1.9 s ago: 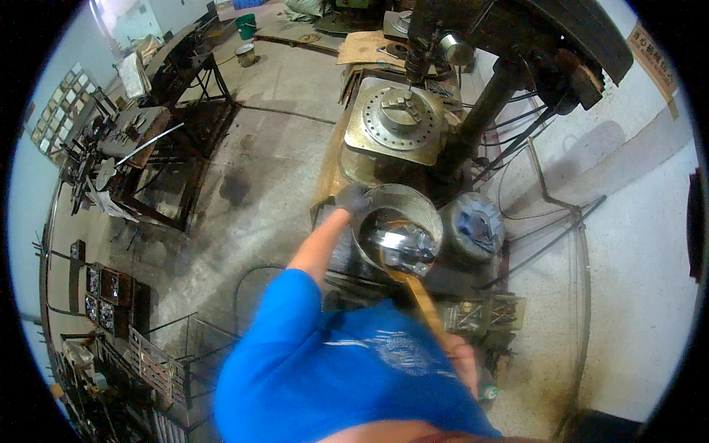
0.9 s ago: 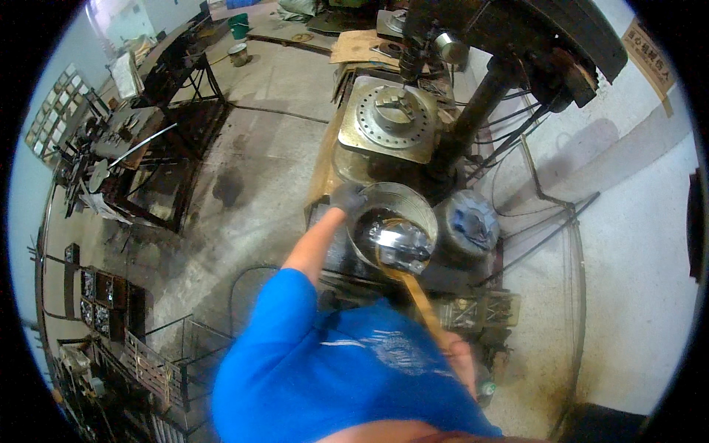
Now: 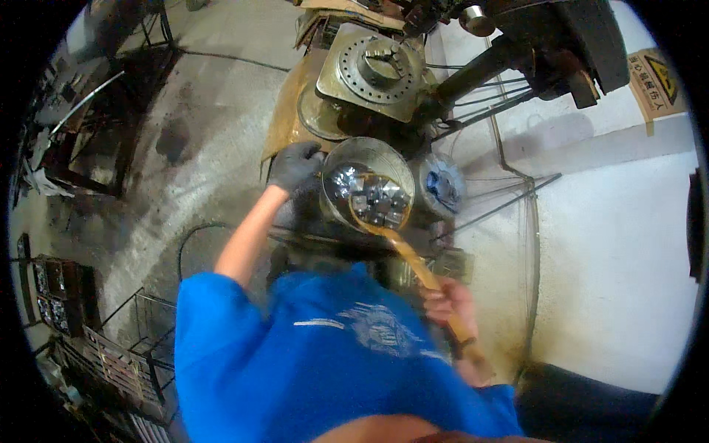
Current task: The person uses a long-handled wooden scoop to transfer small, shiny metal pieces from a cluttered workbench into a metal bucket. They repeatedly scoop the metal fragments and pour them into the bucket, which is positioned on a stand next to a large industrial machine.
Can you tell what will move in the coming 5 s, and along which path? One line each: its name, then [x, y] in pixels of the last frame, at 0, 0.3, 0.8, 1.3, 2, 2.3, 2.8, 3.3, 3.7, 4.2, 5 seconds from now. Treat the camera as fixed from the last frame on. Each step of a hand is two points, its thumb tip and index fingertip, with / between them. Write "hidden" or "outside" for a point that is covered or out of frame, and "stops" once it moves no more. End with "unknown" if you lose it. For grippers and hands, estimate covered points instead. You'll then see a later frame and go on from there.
long-handled wooden strainer scoop: [399, 244] [406, 227] [423, 234] [438, 235] [438, 239] [444, 241] [439, 243] [438, 242] [439, 242] [442, 234] [228, 232]
batch of shiny square metal pieces: [380, 203] [385, 179] [397, 179] [399, 175] [400, 179] [405, 181] [405, 181] [401, 178] [393, 189] [388, 190] [134, 263]
left hand: [326, 158]/[323, 150] [384, 230]/[396, 239] [440, 229]/[450, 233] [460, 232]/[468, 238] [462, 236]/[471, 241] [466, 237]/[474, 245] [462, 242]/[471, 248] [460, 241]/[469, 247] [458, 233]/[466, 240] [455, 218]/[458, 220] [237, 200]/[249, 192]
right hand: [442, 289]/[425, 282] [463, 282]/[432, 272] [477, 289]/[440, 278] [492, 314]/[466, 296] [496, 313]/[467, 298] [496, 318]/[470, 299] [489, 324]/[463, 302] [482, 313]/[460, 303] [498, 303]/[467, 291] [507, 286]/[474, 277] [265, 264]/[248, 260]

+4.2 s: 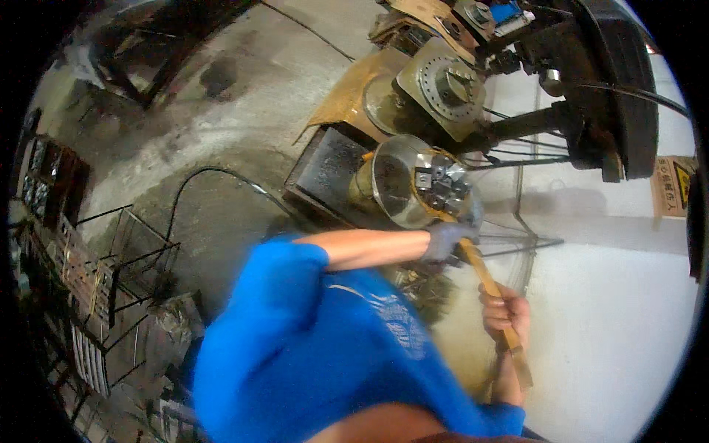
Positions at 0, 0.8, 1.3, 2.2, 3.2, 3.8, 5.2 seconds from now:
long-handled wooden strainer scoop: [465, 244] [275, 167] [117, 137] [40, 126] [47, 155] [43, 151] [36, 233]
batch of shiny square metal pieces: [442, 185] [171, 153] [64, 159] hidden [35, 169] [35, 169] hidden
left hand: [476, 236]/[477, 239] [292, 143]/[306, 141] [128, 124]/[136, 116] [42, 182]/[46, 178] [67, 237]/[73, 238] [57, 229]/[63, 232] [163, 134]/[165, 136]
right hand: [515, 300]/[488, 286] [322, 203]/[297, 197] [111, 122]/[108, 140] [43, 111]/[42, 120] [56, 146]/[57, 142] [53, 146]/[56, 140] [54, 217]/[54, 212]

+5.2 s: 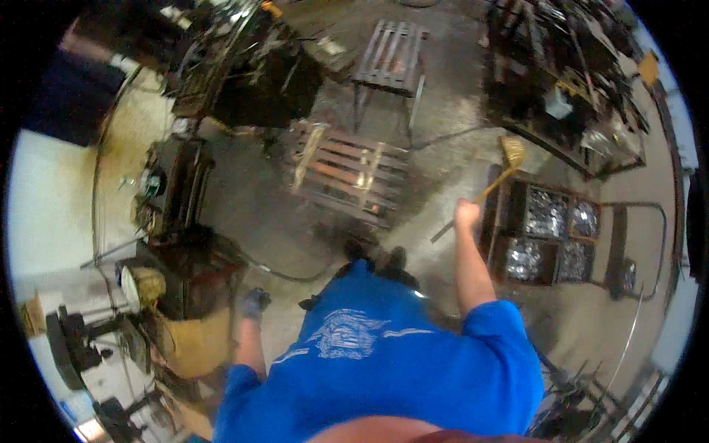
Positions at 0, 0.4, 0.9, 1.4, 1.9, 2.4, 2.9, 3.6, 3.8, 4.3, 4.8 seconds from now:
long-handled wooden strainer scoop: [498, 179] [417, 184] [272, 128] [195, 106] [222, 141] [192, 157] [159, 151] [155, 153] [151, 149] [149, 146] [144, 145]
left hand: [255, 287]/[258, 286] [240, 306]/[243, 305] [204, 280]/[206, 279] [168, 235]/[170, 233] [165, 197]/[169, 194] [141, 111]/[146, 109] [178, 66]/[182, 55] [208, 48]/[216, 35] [209, 44]/[217, 37] [210, 44]/[215, 38] [199, 41]/[202, 34]
right hand: [459, 204]/[461, 210] [426, 205]/[427, 210] [279, 159]/[274, 156] [196, 132]/[200, 131] [217, 152]/[214, 159] [186, 180]/[184, 185] [142, 185]/[149, 186] [127, 180]/[135, 177] [123, 176]/[132, 171] [120, 173]/[128, 169] [118, 172]/[127, 168]

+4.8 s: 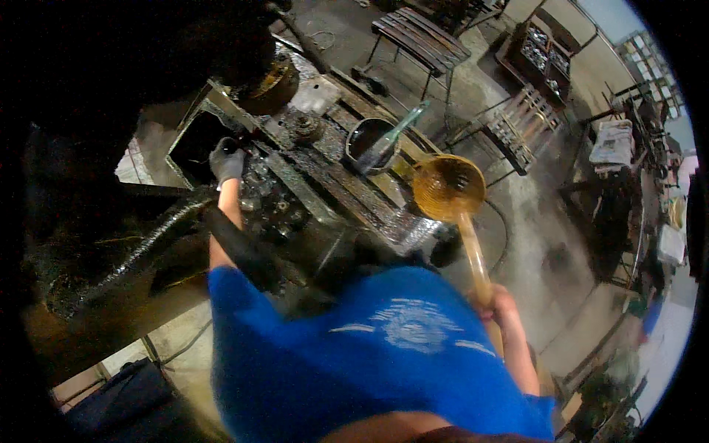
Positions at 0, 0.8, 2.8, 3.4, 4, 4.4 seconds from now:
long-handled wooden strainer scoop: [468, 230] [469, 233] [453, 244] [455, 243] stops
handful of shiny metal pieces: [228, 146] [430, 210] [431, 202] stops
handful of shiny metal pieces: hidden hidden hidden [266, 158] [259, 165] [243, 190]
left hand: [237, 149]/[229, 142] [427, 222]/[430, 213] [279, 183]/[263, 157] [273, 180]/[263, 160] [266, 174]/[260, 159] [261, 193]/[244, 176]
right hand: [487, 301]/[472, 291] [500, 292]/[482, 289] [511, 292]/[480, 305] [508, 290]/[481, 302] [511, 288]/[484, 301] [503, 286]/[484, 298]

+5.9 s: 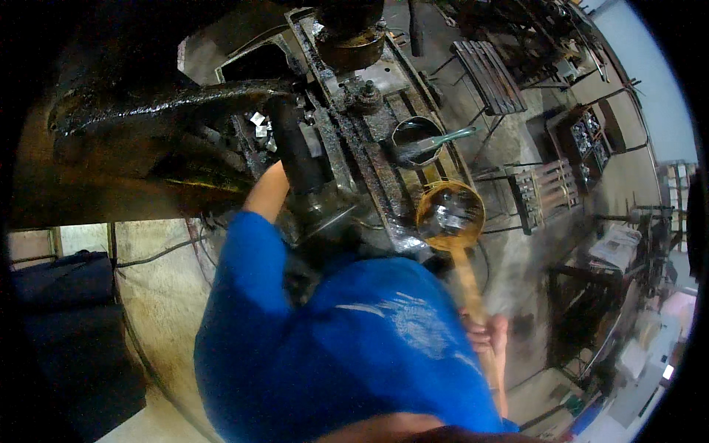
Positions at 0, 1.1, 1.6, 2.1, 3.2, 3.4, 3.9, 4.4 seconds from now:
handful of shiny metal pieces: hidden hidden hidden hidden hidden hidden [299, 135] [364, 171]
left hand: [316, 143]/[311, 132] [311, 143]/[308, 136] [321, 145]/[320, 136] [318, 143]/[313, 137] [317, 131]/[319, 133] [319, 129]/[320, 129] [304, 139]/[303, 129] [374, 188]/[378, 168]
right hand: [501, 312]/[463, 313] [496, 314]/[459, 315] [480, 312]/[457, 313] [491, 313]/[459, 311] [485, 314]/[452, 312] [483, 311]/[455, 309] [485, 308]/[455, 310] [478, 310]/[452, 308]

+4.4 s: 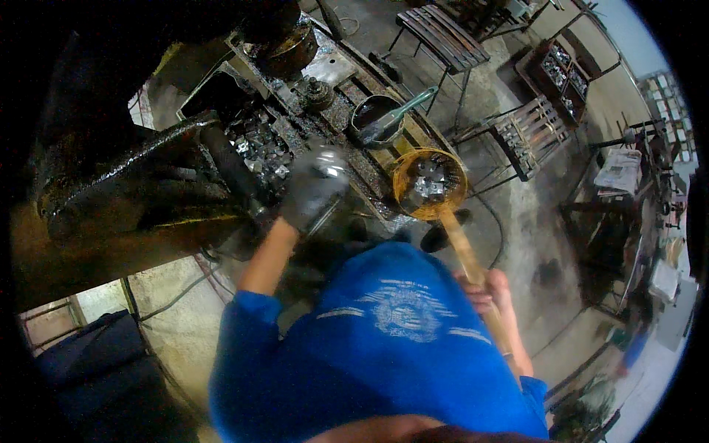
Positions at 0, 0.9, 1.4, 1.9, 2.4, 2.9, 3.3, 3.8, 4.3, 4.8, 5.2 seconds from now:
handful of shiny metal pieces: hidden hidden hidden hidden hidden [268, 153] [261, 152] [420, 182] hidden hidden hidden
left hand: [344, 178]/[343, 158] [330, 149]/[324, 138] [405, 173]/[404, 158] [290, 169]/[286, 160] [289, 169]/[286, 160] [276, 161]/[273, 157] [269, 163]/[268, 156] [416, 180]/[413, 170] [368, 178]/[361, 174] [297, 172]/[299, 155] [333, 140]/[333, 123]
right hand: [484, 270]/[458, 274] [496, 269]/[472, 267] [505, 266]/[469, 262] [506, 265]/[471, 261] [508, 266]/[468, 265] [502, 268]/[466, 265] [489, 267]/[464, 265] [493, 264]/[465, 262] [497, 259]/[465, 259] [498, 263]/[467, 264] [453, 263]/[433, 262]

